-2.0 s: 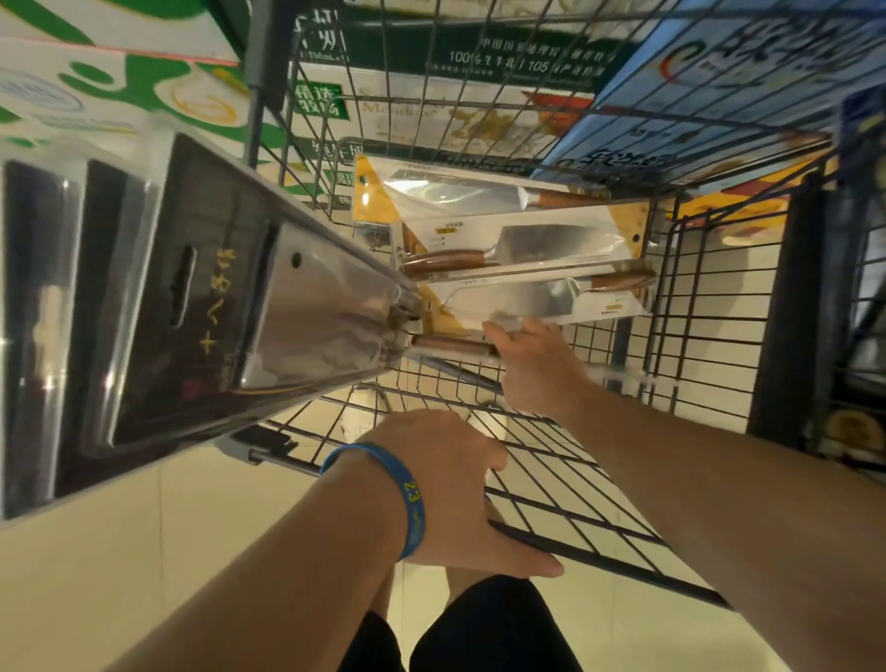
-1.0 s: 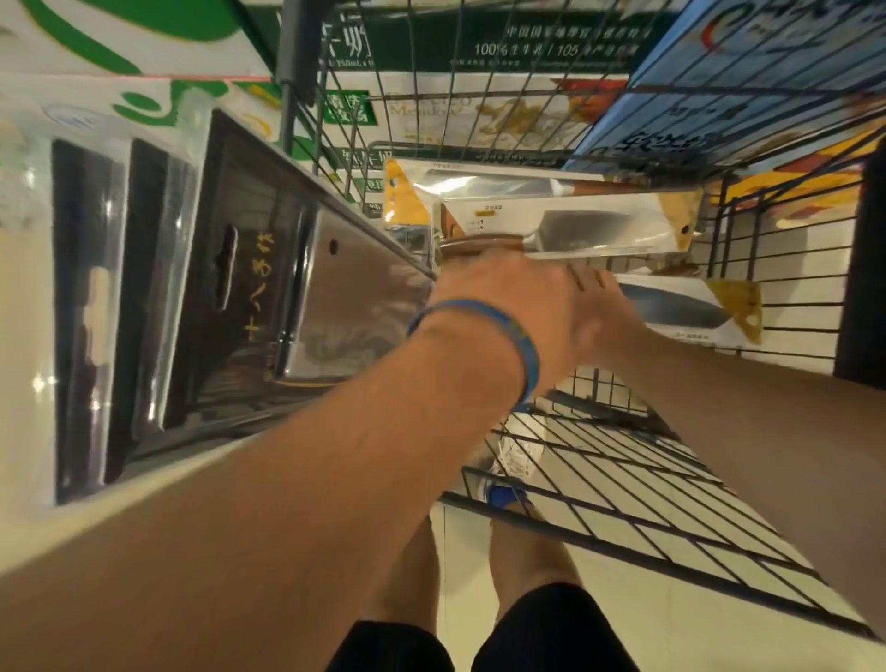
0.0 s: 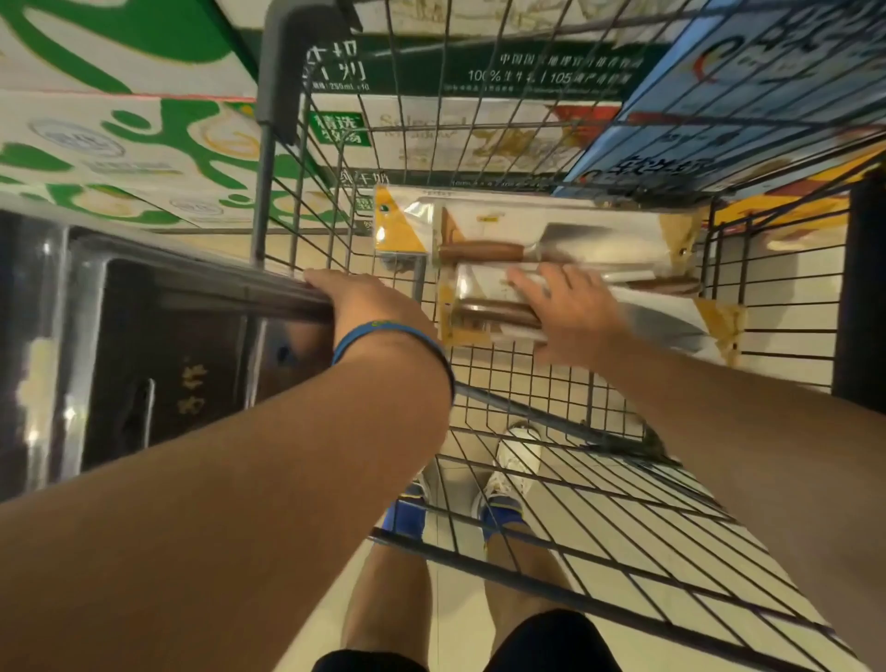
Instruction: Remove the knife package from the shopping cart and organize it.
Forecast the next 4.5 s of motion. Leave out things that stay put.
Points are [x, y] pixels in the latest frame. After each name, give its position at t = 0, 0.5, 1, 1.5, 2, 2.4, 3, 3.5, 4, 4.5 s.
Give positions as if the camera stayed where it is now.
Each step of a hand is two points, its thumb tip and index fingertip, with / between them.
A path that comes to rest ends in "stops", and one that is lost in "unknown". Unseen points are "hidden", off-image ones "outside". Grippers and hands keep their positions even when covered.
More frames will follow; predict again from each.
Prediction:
white-and-yellow chef knife package: [588, 319] [536, 257] [561, 332] [554, 329] [556, 300] [557, 306] [676, 356] stops
stack of black cleaver packages: [187, 353] [196, 353] [207, 352] [228, 352] [234, 337] [249, 305] hidden hidden hidden hidden
right hand: [536, 349]/[519, 264] [480, 286]/[464, 183] [484, 332]/[497, 301] [571, 347]/[586, 373] [563, 298]/[567, 311] [557, 338]/[561, 356] [670, 322]/[625, 353] unknown

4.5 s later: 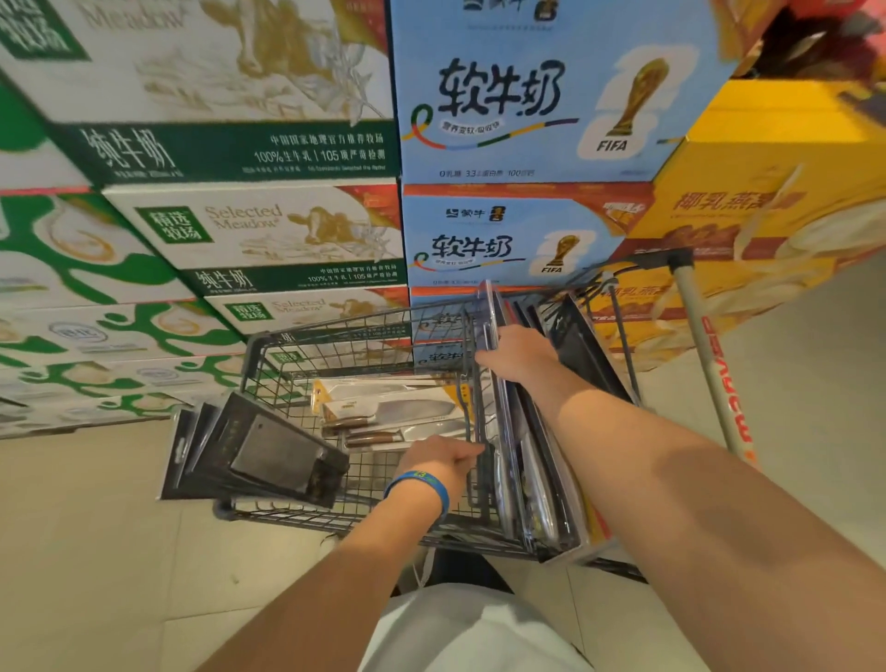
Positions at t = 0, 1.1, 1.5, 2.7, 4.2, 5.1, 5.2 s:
bunch of dark knife blister packs: [501, 409] [556, 46] [305, 252] [371, 460] [390, 496] stops
dark steel cleaver packages: [543, 450] [543, 450] [543, 450] [543, 450] [523, 427] [555, 422] [556, 414]
left hand: [468, 450]/[479, 450] [366, 86]/[412, 102] [148, 79]/[271, 181] [390, 361]/[399, 393] [387, 465]/[391, 450] [373, 470]/[379, 455] [374, 466]/[380, 451]
right hand: [477, 354]/[499, 344] [436, 111]/outside [220, 360]/[216, 302] [310, 529]/[350, 442] [514, 399]/[545, 381] [530, 384]/[548, 337] [542, 377]/[580, 320]

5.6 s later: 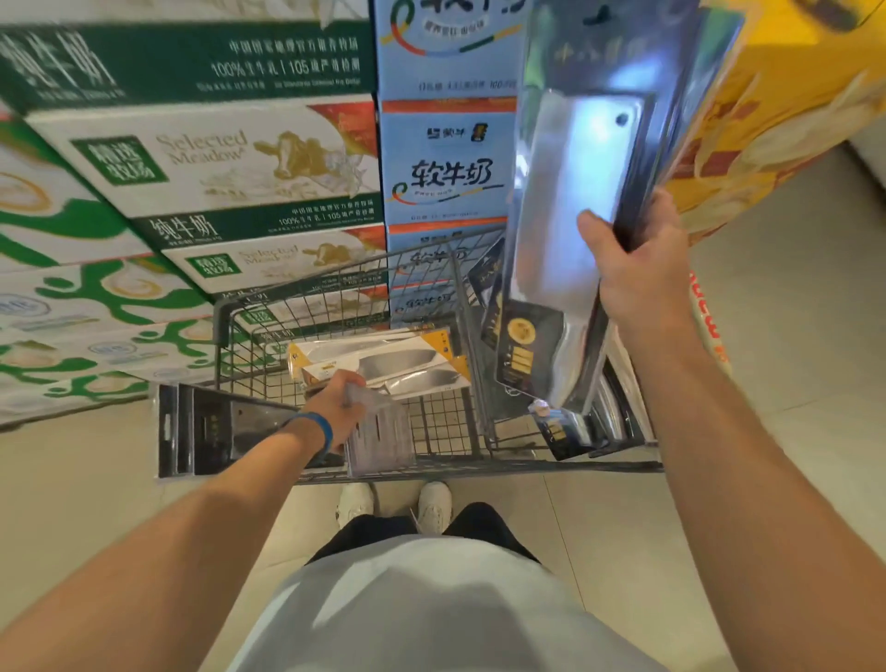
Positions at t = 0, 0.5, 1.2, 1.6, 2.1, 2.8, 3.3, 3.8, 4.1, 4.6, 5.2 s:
bunch of dark knife blister packs: [379, 434] [369, 443] [370, 449] [365, 428] [383, 441] [363, 450] [354, 455] [366, 449] [358, 456] [333, 461] [342, 454]
dark steel cleaver packages: [588, 201] [441, 167] [388, 420] [393, 414] [411, 419] [407, 432] [409, 430] [416, 426] [408, 433] [382, 453] [365, 440]
dark steel cleaver packages: [574, 409] [574, 409] [574, 409] [574, 409] [574, 409] [531, 327] [510, 328] [562, 221] [550, 82] [269, 246] [377, 392]
left hand: [351, 407]/[360, 386] [343, 411]/[347, 392] [364, 400]/[361, 386] [377, 364]/[385, 385] [389, 414]/[378, 381] [386, 414]/[390, 391] [373, 416]/[383, 396] [382, 407]/[392, 387] [376, 412]/[385, 393] [343, 412]/[349, 401] [360, 411]/[365, 402]
right hand: [585, 209]/[605, 192] [455, 161]/[485, 142] [385, 457]/[394, 420] [370, 453]/[389, 407] [400, 438]/[404, 437] [521, 305]/[543, 277] [486, 322]/[502, 319] [567, 220]/[578, 219] [590, 51]/[611, 29] [376, 311]/[399, 311] [386, 453]/[405, 420]

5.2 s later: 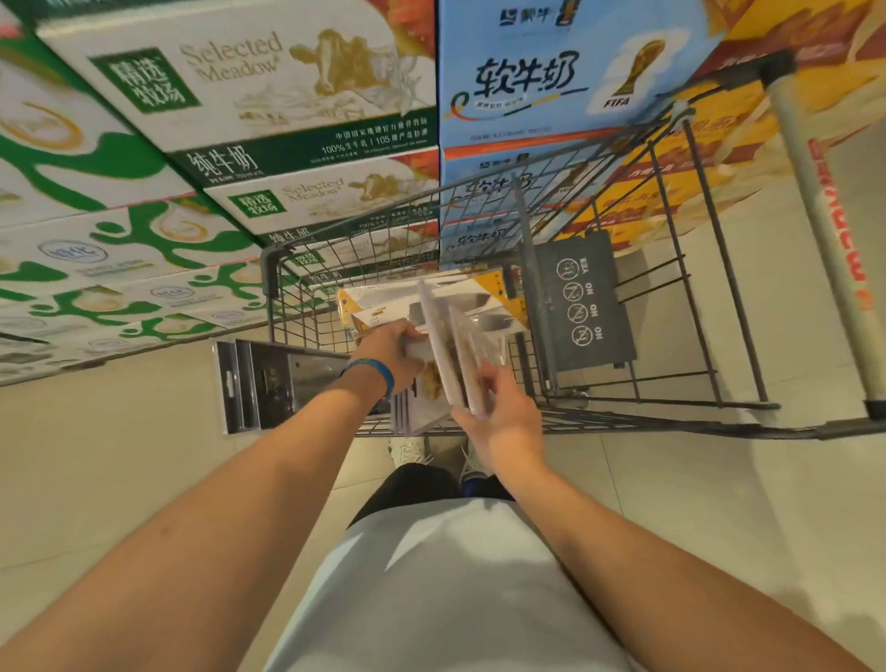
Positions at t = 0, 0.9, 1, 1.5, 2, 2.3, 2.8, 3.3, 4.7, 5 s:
white-and-yellow chef knife package: [478, 326] [478, 326] [478, 326] [478, 326] [478, 326] [478, 326] [478, 326] [478, 326] [478, 326] [428, 320]
bunch of dark knife blister packs: [401, 402] [403, 399] [410, 400] [456, 402] [483, 397] [484, 394] [494, 399] [596, 381] [525, 340] [525, 340]
dark steel cleaver packages: [425, 388] [425, 383] [430, 383] [479, 384] [506, 377] [516, 378] [530, 376] [581, 373] hidden hidden
dark steel cleaver packages: [457, 353] [476, 364] [476, 367] [504, 369] [521, 365] [538, 372] [550, 366] [542, 368] [504, 367] [504, 367]
folding cart child seat with grey flap: [581, 301] [581, 301] [581, 301] [581, 301] [581, 301] [594, 299] [600, 298] [588, 278] stops
left hand: [418, 358]/[423, 349] [402, 352]/[409, 343] [427, 343]/[432, 338] [492, 304]/[483, 318] [508, 353]/[496, 319] [512, 350]/[496, 315] [546, 332]/[514, 312] [606, 368]/[592, 333] [441, 357]/[443, 363] [405, 340]/[406, 342]
right hand: [449, 404]/[468, 370] [461, 400]/[475, 351] [462, 405]/[477, 344] [484, 417]/[497, 348] [533, 369]/[546, 328] [622, 340]/[618, 325] [580, 330]/[563, 339] [661, 313]/[655, 301] [486, 289]/[508, 302] [452, 325]/[445, 293]

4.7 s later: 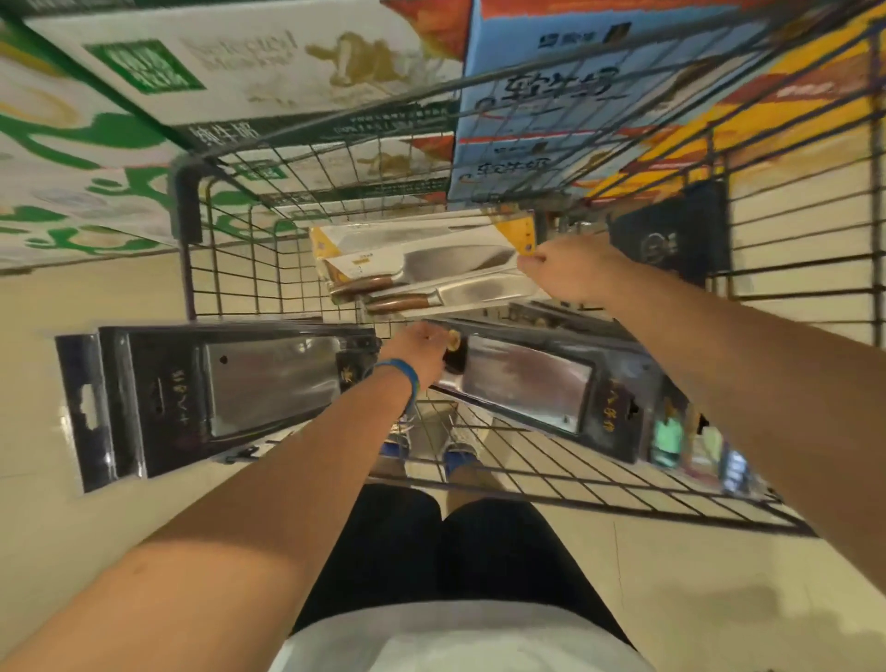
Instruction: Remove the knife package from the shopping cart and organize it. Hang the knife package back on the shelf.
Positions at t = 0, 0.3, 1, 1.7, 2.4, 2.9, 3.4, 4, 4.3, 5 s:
white-and-yellow chef knife package: [457, 294] [433, 292] [449, 286] [457, 287] [456, 290] [459, 270] [494, 205] hidden hidden hidden
white-and-yellow chef knife package: [429, 260] [429, 260] [433, 259] [428, 267] [424, 267] [433, 225] outside hidden hidden hidden
white-and-yellow kitchen knife package: [422, 234] [422, 234] [427, 237] [449, 235] [449, 275] [449, 275] [449, 275] [449, 275] hidden hidden
left hand: [439, 343]/[441, 349] [394, 304]/[395, 306] [374, 280]/[377, 231] [383, 276]/[372, 236] [359, 275]/[369, 273] [375, 236]/[377, 241] [211, 189]/[219, 214] unknown
right hand: [518, 256]/[543, 277] [458, 292]/[455, 245] [462, 288]/[473, 202] [501, 304]/[545, 252] [496, 300]/[542, 237] [534, 252]/[546, 242] [525, 134]/[542, 132] unknown

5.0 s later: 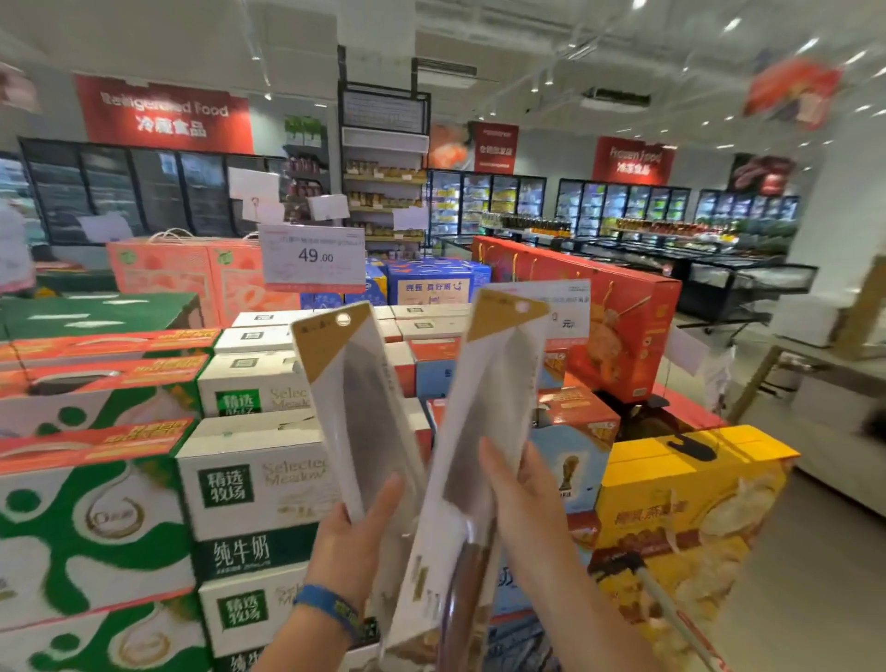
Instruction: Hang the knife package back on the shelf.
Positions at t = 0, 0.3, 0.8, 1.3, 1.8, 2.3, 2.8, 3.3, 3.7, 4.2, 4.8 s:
white-and-yellow chef knife package: [471, 478] [613, 544] hidden hidden hidden hidden hidden hidden hidden hidden hidden
white-and-yellow chef knife package: [371, 457] [449, 500] outside hidden hidden hidden hidden hidden hidden hidden hidden
left hand: [410, 483]/[404, 496] [472, 514]/[462, 525] outside unknown
right hand: [473, 446]/[467, 437] [635, 502]/[624, 497] unknown

